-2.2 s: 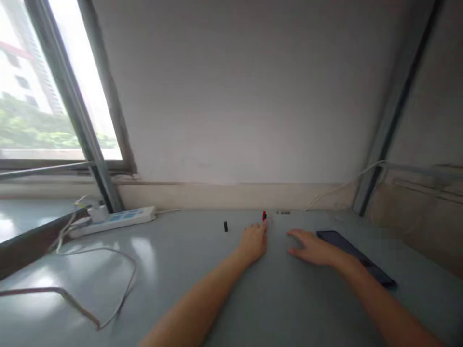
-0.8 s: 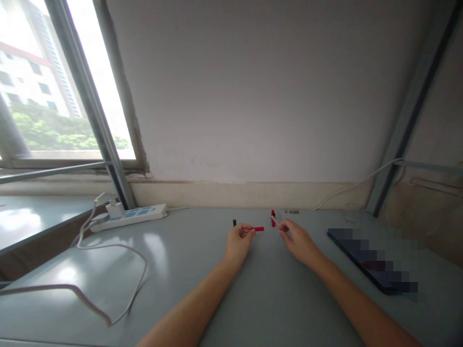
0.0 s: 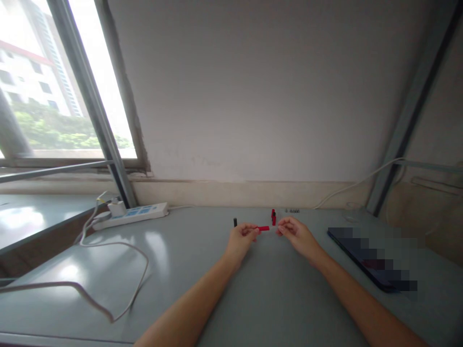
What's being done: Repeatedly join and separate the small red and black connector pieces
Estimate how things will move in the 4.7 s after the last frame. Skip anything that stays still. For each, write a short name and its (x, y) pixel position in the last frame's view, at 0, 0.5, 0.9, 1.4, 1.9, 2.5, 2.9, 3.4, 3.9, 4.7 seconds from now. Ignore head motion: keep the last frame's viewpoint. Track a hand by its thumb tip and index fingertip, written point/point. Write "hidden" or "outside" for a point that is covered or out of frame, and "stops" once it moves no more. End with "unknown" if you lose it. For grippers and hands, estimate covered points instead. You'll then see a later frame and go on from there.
red connector piece: (263, 228) (266, 232) (262, 226) (245, 222) stops
red connector piece: (273, 222) (273, 222) (273, 222) (273, 222) (273, 222) (273, 222) (273, 223) (273, 224) (261, 233) (257, 225)
left hand: (260, 229)/(260, 228) (263, 228)/(261, 227) (254, 219)/(254, 217) (233, 212)/(232, 213) (233, 213)/(233, 214) (268, 239)/(269, 223) (276, 231)/(275, 212) (269, 223)/(271, 223) (257, 233)/(257, 232) (253, 226)/(252, 226)
right hand: (277, 225)/(279, 226) (271, 235)/(271, 233) (263, 233)/(262, 233) (245, 228)/(246, 226) (242, 229)/(244, 228) (279, 240)/(277, 230) (281, 237)/(280, 226) (278, 235)/(278, 226) (277, 232)/(277, 224) (276, 221)/(273, 221)

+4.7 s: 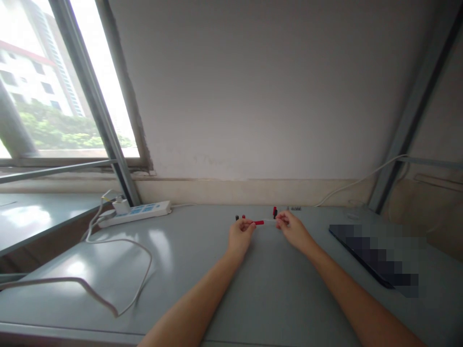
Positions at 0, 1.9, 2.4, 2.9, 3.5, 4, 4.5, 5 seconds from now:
red connector piece: (258, 223) (266, 227) (266, 228) (266, 229) (266, 228) (258, 221) (251, 219) (251, 217)
left hand: (254, 223)/(254, 223) (262, 227)/(260, 226) (262, 227)/(261, 226) (262, 227)/(261, 226) (262, 228)/(262, 226) (253, 219)/(253, 218) (244, 213)/(244, 215) (267, 230)/(270, 222)

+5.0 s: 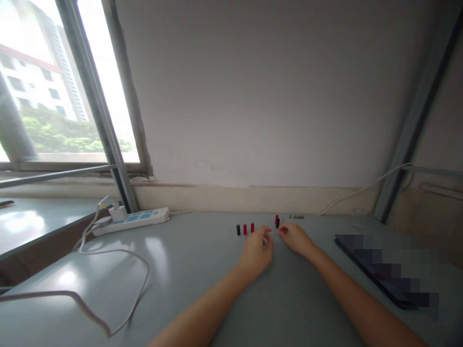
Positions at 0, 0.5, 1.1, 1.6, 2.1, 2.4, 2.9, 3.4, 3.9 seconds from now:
black connector piece: (277, 224) (277, 224) (273, 232) (269, 239) (267, 234) stops
left hand: (269, 240)/(272, 231) (276, 234)/(276, 216) (274, 228)/(275, 228) (263, 239)/(263, 237) (261, 235)/(260, 233) (262, 234)/(259, 233) (265, 233)/(262, 233) (263, 231)/(260, 231) (259, 227)/(259, 230)
right hand: (279, 231)/(275, 232) (284, 235)/(280, 229) (281, 234)/(277, 227) (280, 234)/(277, 229) (284, 220)/(283, 221) (281, 219)/(283, 223) (276, 222)/(279, 227) (270, 231)/(272, 232) (268, 240)/(267, 240)

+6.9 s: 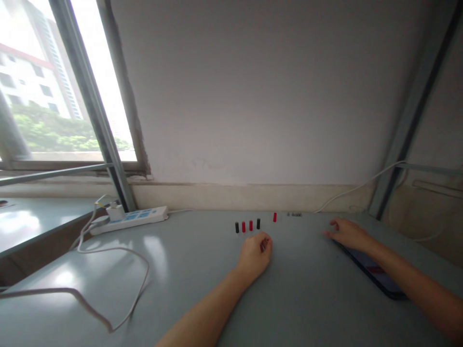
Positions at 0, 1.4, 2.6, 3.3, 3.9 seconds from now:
red connector piece: (275, 217) (272, 239) (267, 232) (269, 223) (266, 223)
left hand: (269, 242)/(273, 246) (268, 245)/(273, 237) (263, 232)/(264, 231) (261, 241)/(265, 243) (263, 243)/(266, 246)
right hand: (324, 231)/(328, 226) (270, 245)/(272, 249) (270, 234)/(267, 236) (268, 229)/(266, 229) (267, 231)/(268, 228)

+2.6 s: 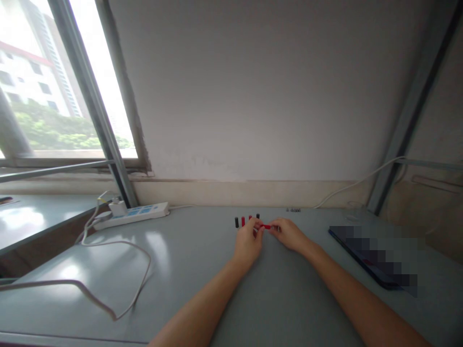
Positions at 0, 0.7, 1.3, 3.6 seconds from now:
left hand: (262, 227)/(264, 226) (260, 235)/(264, 237) stops
right hand: (269, 229)/(267, 231) (267, 225)/(265, 224) (266, 227)/(267, 223) (285, 231)/(284, 225)

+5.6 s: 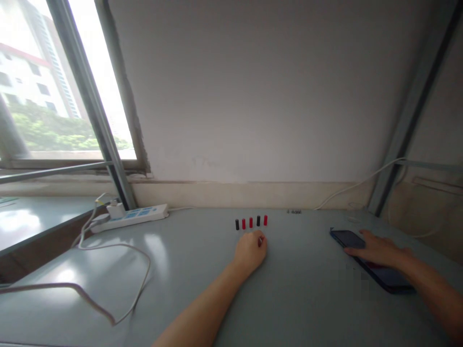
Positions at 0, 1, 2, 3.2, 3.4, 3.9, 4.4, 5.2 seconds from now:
red connector piece: (265, 221) (268, 229) (266, 234) (276, 214) stops
left hand: (263, 240)/(265, 243) (265, 237)/(263, 228) (263, 233)/(264, 232) (269, 243)/(272, 247) (270, 243)/(272, 248) (270, 244)/(273, 248) (270, 243)/(272, 248) (261, 236)/(260, 230)

